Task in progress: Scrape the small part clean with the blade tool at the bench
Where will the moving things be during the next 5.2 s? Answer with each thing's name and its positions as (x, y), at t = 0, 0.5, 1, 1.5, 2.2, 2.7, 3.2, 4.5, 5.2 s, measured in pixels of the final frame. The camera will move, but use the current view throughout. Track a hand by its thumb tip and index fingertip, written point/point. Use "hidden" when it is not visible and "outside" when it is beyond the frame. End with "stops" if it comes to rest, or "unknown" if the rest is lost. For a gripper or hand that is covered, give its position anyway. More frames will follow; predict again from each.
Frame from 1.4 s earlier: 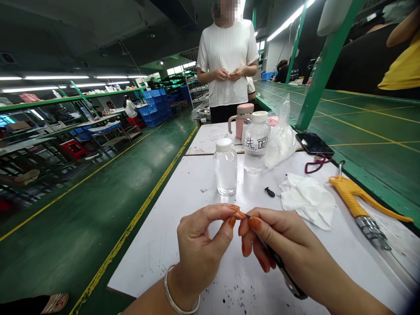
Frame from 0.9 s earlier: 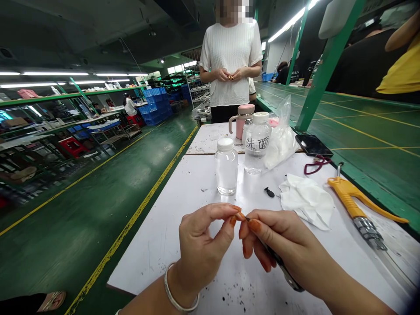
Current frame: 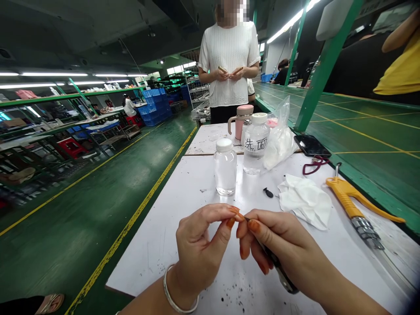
black-handled metal blade tool: (270, 255) (270, 255) (272, 256) (270, 258) (266, 258) (261, 256) stops
right hand: (245, 218)/(239, 244) (247, 219)/(240, 242) (247, 219)/(241, 246) (242, 226)/(243, 259) (245, 225)/(237, 248) stops

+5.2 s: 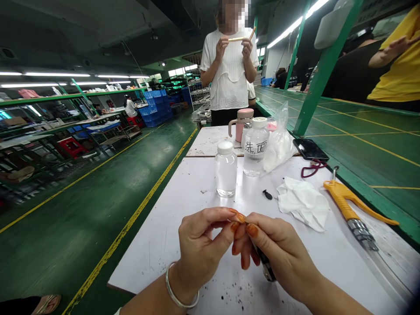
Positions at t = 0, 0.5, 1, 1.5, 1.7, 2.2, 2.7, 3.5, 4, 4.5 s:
right hand: (244, 223)/(234, 245) (247, 228)/(232, 243) (246, 227)/(234, 246) (243, 228)/(233, 247) (247, 228)/(233, 246) (245, 226)/(234, 245) (244, 224)/(235, 248) (244, 224)/(239, 252) (247, 225)/(235, 246) (248, 224)/(237, 246)

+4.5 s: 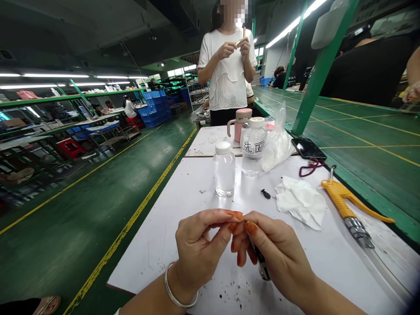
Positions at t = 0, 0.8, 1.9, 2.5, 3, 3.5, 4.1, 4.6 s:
black-handled metal blade tool: (258, 252) (259, 255) (256, 258) (253, 260) (255, 259) (263, 260) (259, 257) (258, 256)
left hand: (231, 227)/(235, 218) (230, 225)/(235, 217) (221, 205)/(224, 196) (225, 206)/(227, 194) (228, 211)/(229, 189) (235, 221)/(238, 197) (237, 225)/(242, 202) (239, 233)/(240, 205)
right hand: (245, 223)/(234, 245) (242, 223)/(233, 242) (239, 230)/(231, 250) (237, 231)/(228, 249) (237, 228)/(233, 255) (240, 222)/(236, 252) (238, 226)/(240, 261) (239, 229)/(242, 267)

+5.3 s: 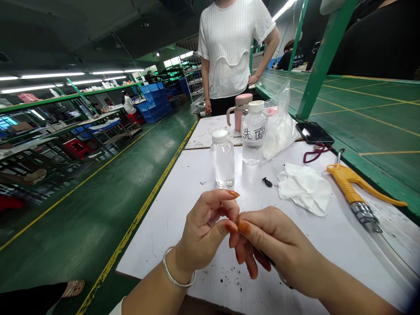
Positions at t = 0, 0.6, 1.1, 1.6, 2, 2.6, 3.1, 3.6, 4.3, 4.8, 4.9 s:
left hand: (237, 227)/(235, 197) (233, 225)/(230, 195) (235, 224)/(231, 196) (234, 223)/(230, 194) (233, 222)/(231, 200) (234, 224)/(224, 199) (231, 222)/(226, 200) (229, 219)/(228, 202) stops
right hand: (234, 220)/(235, 255) (236, 217)/(232, 252) (235, 216)/(232, 251) (234, 216)/(233, 254) (237, 213)/(236, 248) stops

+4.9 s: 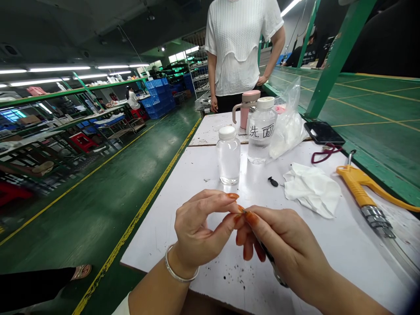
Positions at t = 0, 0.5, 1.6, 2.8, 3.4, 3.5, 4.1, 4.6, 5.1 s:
black-handled metal blade tool: (266, 251) (266, 251) (268, 254) (271, 260) stops
left hand: (236, 216)/(237, 199) (237, 216)/(235, 198) (235, 217)/(233, 198) (237, 216)/(232, 188) (234, 214)/(229, 186) (234, 214)/(229, 186) (233, 213)/(226, 185) stops
right hand: (246, 215)/(239, 248) (246, 214)/(239, 247) (242, 215)/(239, 250) (239, 225)/(235, 257) (240, 225)/(235, 257) (240, 225)/(235, 257) (240, 225)/(235, 257) (240, 224)/(234, 254) (241, 222)/(234, 253)

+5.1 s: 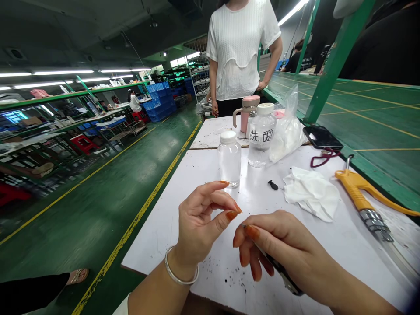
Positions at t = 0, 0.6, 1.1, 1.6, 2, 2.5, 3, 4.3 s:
black-handled metal blade tool: (272, 261) (268, 235) (269, 237) (270, 237) (270, 236) (270, 239) (271, 235) (263, 219)
left hand: (235, 214)/(228, 186) (243, 217)/(237, 183) (243, 218)/(235, 184) (242, 216)/(235, 183) (241, 217)/(233, 183) (241, 217)/(232, 183) (241, 217)/(232, 182) (191, 172)/(195, 190)
right hand: (243, 224)/(236, 254) (246, 220)/(250, 241) (244, 222)/(249, 241) (245, 222)/(243, 236) (245, 219)/(243, 235) (244, 223)/(241, 236) (245, 220)/(239, 233) (240, 212)/(246, 227)

